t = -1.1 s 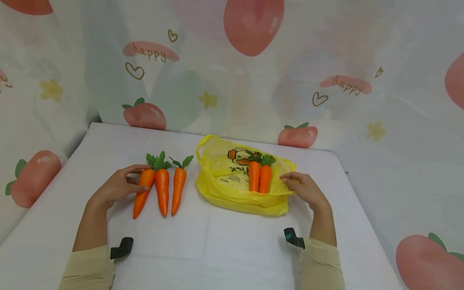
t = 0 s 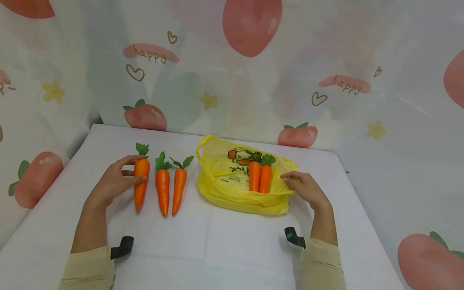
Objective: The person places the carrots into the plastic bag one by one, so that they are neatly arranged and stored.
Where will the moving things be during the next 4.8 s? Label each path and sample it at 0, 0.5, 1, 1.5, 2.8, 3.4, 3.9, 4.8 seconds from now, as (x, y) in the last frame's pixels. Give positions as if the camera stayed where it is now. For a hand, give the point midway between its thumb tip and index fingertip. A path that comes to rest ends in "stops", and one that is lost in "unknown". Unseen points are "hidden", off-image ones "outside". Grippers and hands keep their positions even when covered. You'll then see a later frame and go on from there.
orange toy carrot: (141, 180) (146, 172) (158, 162) (180, 159) (222, 170) (234, 175) (239, 180) (244, 173)
left hand: (155, 167) (159, 159) (170, 148) (193, 147) (237, 157) (249, 163) (254, 168) (257, 162)

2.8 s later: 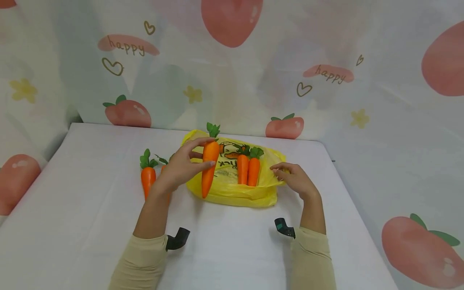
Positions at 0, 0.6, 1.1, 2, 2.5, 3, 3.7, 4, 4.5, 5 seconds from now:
orange toy carrot: (209, 165) (222, 170) (227, 174) (232, 167) (234, 164) (233, 168) (232, 170) stops
left hand: (224, 152) (236, 157) (241, 162) (244, 156) (244, 152) (244, 156) (243, 161) stops

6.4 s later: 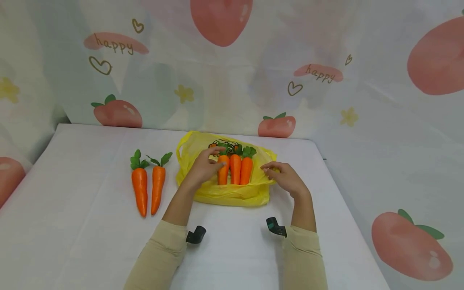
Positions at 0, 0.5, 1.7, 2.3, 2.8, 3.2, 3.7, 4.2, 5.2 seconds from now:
left hand: (234, 156) (230, 155) (217, 163) (200, 169) (178, 168) (160, 165) (148, 165) (143, 167) (147, 173)

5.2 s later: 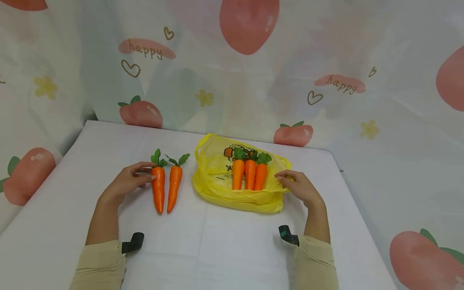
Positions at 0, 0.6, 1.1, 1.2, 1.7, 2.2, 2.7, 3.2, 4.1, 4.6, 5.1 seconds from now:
orange toy carrot: (158, 188) (158, 187) (156, 187) (157, 187) (155, 182) (159, 175) (169, 177) (177, 176) (207, 177) (222, 180) (227, 177)
left hand: (165, 171) (170, 173) (169, 172) (168, 172) (166, 167) (169, 161) (179, 159) (187, 158) (217, 162) (233, 166) (239, 165)

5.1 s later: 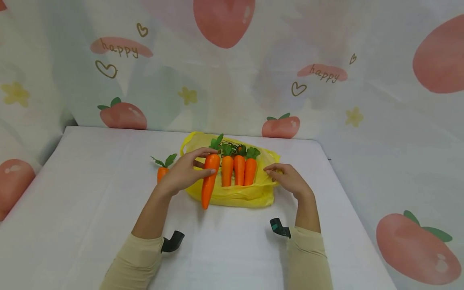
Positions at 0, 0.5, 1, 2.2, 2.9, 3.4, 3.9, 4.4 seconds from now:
orange toy carrot: (210, 178) (213, 175) (215, 172) (216, 167) (215, 169) (217, 170) stops

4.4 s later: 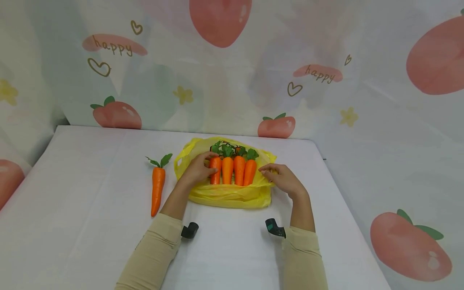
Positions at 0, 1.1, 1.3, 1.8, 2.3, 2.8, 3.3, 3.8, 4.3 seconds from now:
left hand: (226, 163) (227, 158) (227, 158) (227, 162) (217, 175) (192, 178) (170, 173) (162, 173) (167, 174)

